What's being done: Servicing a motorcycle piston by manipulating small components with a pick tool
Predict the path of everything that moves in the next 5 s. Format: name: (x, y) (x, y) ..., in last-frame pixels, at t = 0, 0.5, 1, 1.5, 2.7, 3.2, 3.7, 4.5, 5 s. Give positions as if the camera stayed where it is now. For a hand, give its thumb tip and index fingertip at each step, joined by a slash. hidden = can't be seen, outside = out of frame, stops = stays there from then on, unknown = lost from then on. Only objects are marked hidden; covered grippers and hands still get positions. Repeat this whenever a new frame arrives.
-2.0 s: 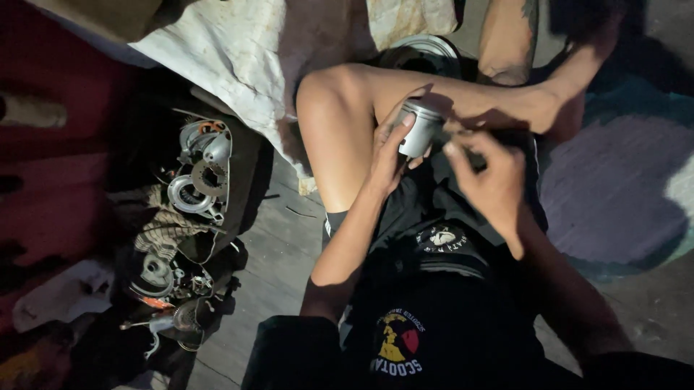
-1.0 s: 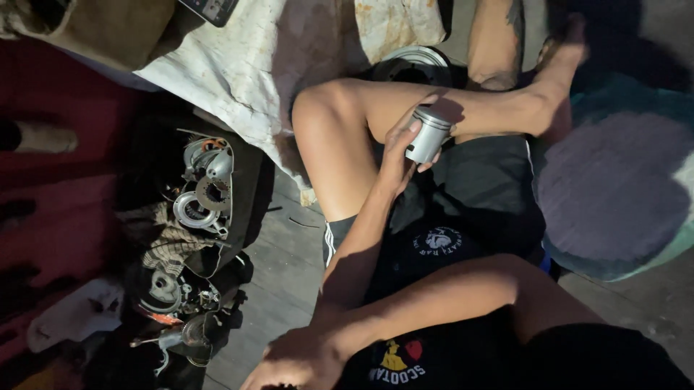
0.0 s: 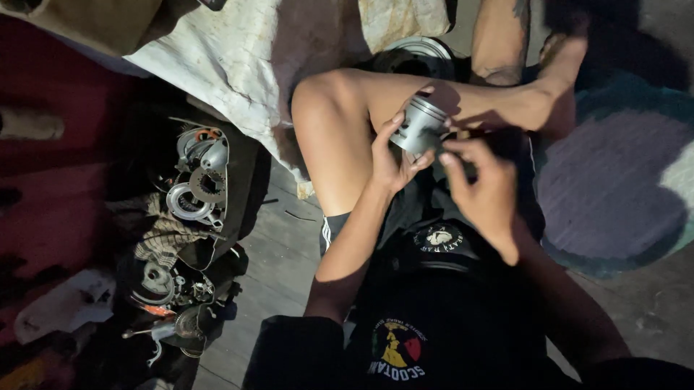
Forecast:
silver motorcycle piston: (419, 126) (421, 127) (422, 126) (418, 126) (419, 117) (414, 115) (416, 114) (415, 111) (423, 118)
small dark pick tool: (449, 155) (459, 151) (445, 158) (448, 156) (467, 143) (457, 152) (465, 141) (463, 134) (475, 148)
left hand: (395, 99)/(423, 112) (403, 101)/(425, 107) (408, 99)/(429, 100) (407, 114)/(420, 90) (438, 145)/(417, 106) (438, 139)/(408, 101) (441, 137)/(405, 100) (439, 129)/(403, 97) (437, 134)/(427, 97)
right hand: (446, 156)/(445, 146) (457, 142)/(456, 145) (440, 159)/(438, 154) (444, 157)/(441, 150) (469, 145)/(466, 142) (456, 155)/(452, 148) (464, 143)/(460, 140) (462, 135)/(461, 130) (475, 147)/(474, 139)

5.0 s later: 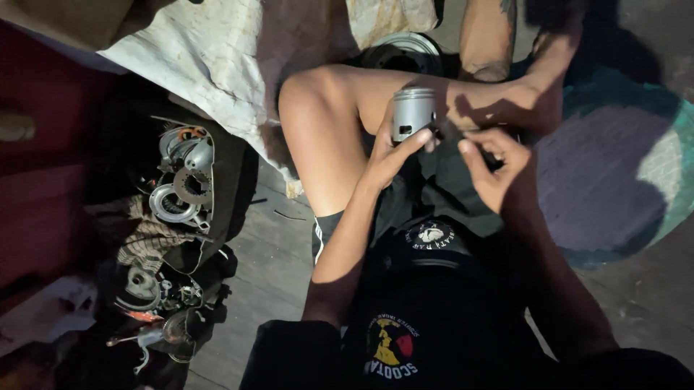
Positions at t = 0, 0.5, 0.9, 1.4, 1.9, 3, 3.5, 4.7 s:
silver motorcycle piston: (414, 115) (418, 120) (419, 120) (402, 121) (402, 121) (431, 141) (434, 138) (418, 132)
small dark pick tool: (466, 144) (464, 131) (462, 130) (452, 137) (452, 131) (461, 137) (434, 161) (450, 154)
left hand: (428, 131)/(417, 94) (427, 131)/(423, 95) (430, 132)/(420, 96) (394, 124)/(420, 124) (411, 133)/(408, 91) (450, 163)/(435, 105) (450, 166)/(436, 107) (430, 151)/(424, 93)
right hand: (466, 143)/(466, 135) (462, 127)/(464, 121) (460, 130)/(460, 124) (449, 138)/(449, 131) (449, 132)/(449, 127) (457, 141)/(462, 134) (433, 166)/(437, 160) (445, 155)/(445, 149)

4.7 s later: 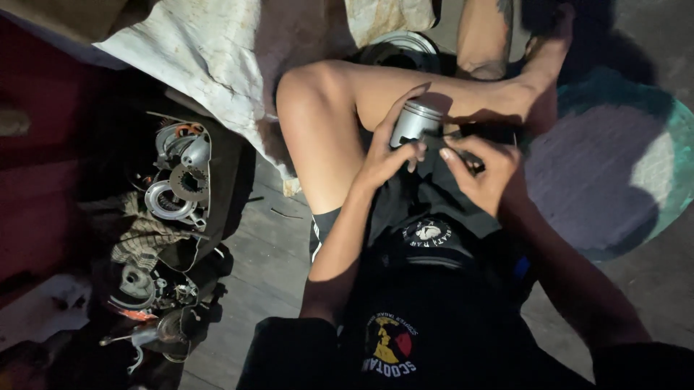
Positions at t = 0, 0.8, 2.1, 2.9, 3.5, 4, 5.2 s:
silver motorcycle piston: (415, 127) (406, 127) (330, 161) (371, 128) (404, 123) stops
small dark pick tool: (447, 149) (426, 157) (363, 169) (408, 135) (435, 150) (433, 152) (447, 136)
left hand: (427, 146)/(421, 88) (393, 103)/(408, 89) (301, 134)/(330, 139) (351, 100)/(377, 110) (389, 104)/(407, 78) (389, 106)/(405, 84) (392, 100)/(411, 85)
right hand: (442, 151)/(442, 144) (425, 159)/(427, 154) (358, 169)/(361, 166) (402, 135)/(405, 127) (427, 152)/(428, 147) (428, 156)/(429, 153) (440, 137)/(440, 129)

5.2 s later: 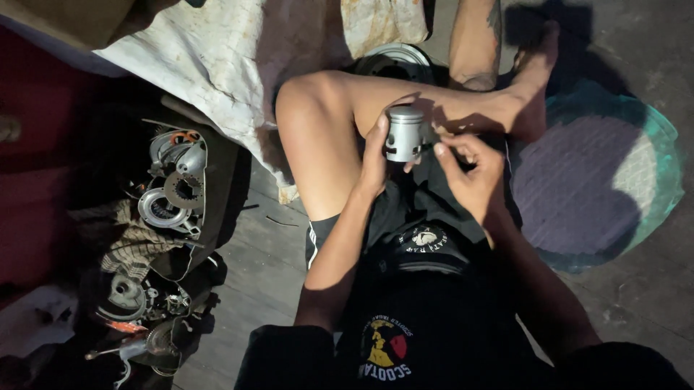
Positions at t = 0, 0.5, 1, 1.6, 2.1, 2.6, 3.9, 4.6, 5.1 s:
silver motorcycle piston: (404, 133) (407, 134) (393, 129) (386, 127) (385, 128) (385, 126) (382, 126) (384, 126) (389, 127)
small dark pick tool: (445, 146) (447, 150) (443, 157) (422, 162) (425, 153) (422, 158) (415, 161) (420, 155) (427, 148)
left hand: (393, 112)/(411, 98) (391, 117)/(411, 104) (383, 107)/(398, 106) (384, 106)/(390, 110) (383, 108)/(391, 111) (380, 104)/(388, 107) (376, 107)/(388, 109) (376, 106)/(385, 106) (386, 106)/(387, 102)
right hand: (439, 147)/(438, 140) (436, 144)/(439, 141) (444, 162)/(445, 156) (419, 163)/(420, 163) (427, 155)/(427, 160) (423, 158)/(422, 163) (413, 163)/(418, 165) (424, 158)/(425, 165) (429, 151)/(430, 158)

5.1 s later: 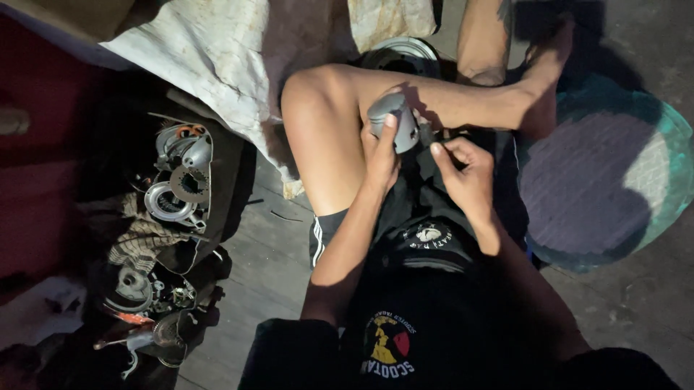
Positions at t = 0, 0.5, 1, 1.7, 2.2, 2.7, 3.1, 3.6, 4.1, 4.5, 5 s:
silver motorcycle piston: (395, 122) (419, 131) (408, 130) (414, 132) (416, 134) (414, 133) (413, 131) (417, 134) (413, 133) (413, 134) (419, 134)
small dark pick tool: (434, 144) (461, 141) (436, 160) (452, 143) (453, 146) (444, 158) (449, 145) (442, 136) (446, 142) (450, 149) (459, 142)
left hand: (393, 100)/(394, 97) (415, 115)/(427, 106) (397, 103)/(421, 116) (408, 110)/(423, 108) (412, 113)/(425, 100) (405, 111)/(418, 98) (406, 112)/(418, 95) (411, 115)/(422, 101) (401, 112)/(412, 97) (399, 111)/(413, 96) (422, 126)/(425, 97)
right hand: (435, 147)/(436, 154) (459, 140)/(457, 133) (429, 163)/(428, 158) (449, 143)/(449, 137) (447, 141)/(447, 135) (440, 157)/(438, 149) (449, 143)/(447, 139) (440, 136)/(439, 130) (444, 141)/(443, 135) (449, 150)/(449, 145) (458, 141)/(455, 134)

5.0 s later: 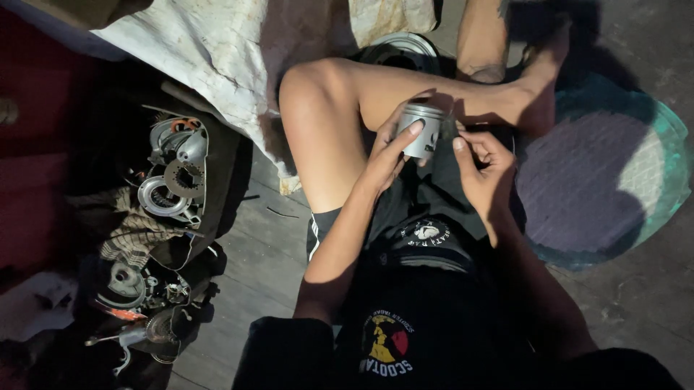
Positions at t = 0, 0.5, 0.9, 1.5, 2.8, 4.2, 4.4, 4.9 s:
small dark pick tool: (459, 140) (447, 150) (452, 142) (449, 145) (441, 145) (448, 150) (449, 148) (435, 156)
left hand: (422, 123)/(426, 94) (406, 108)/(418, 99) (412, 110)/(429, 102) (408, 111)/(425, 101) (408, 111)/(425, 102) (412, 116)/(423, 98) (404, 106)/(424, 96) (402, 106)/(422, 95)
right hand: (458, 139)/(455, 132) (442, 151)/(441, 140) (442, 143)/(443, 137) (440, 143)/(445, 142) (435, 149)/(437, 145) (442, 155)/(445, 148) (443, 152)/(445, 146) (439, 157)/(441, 150)

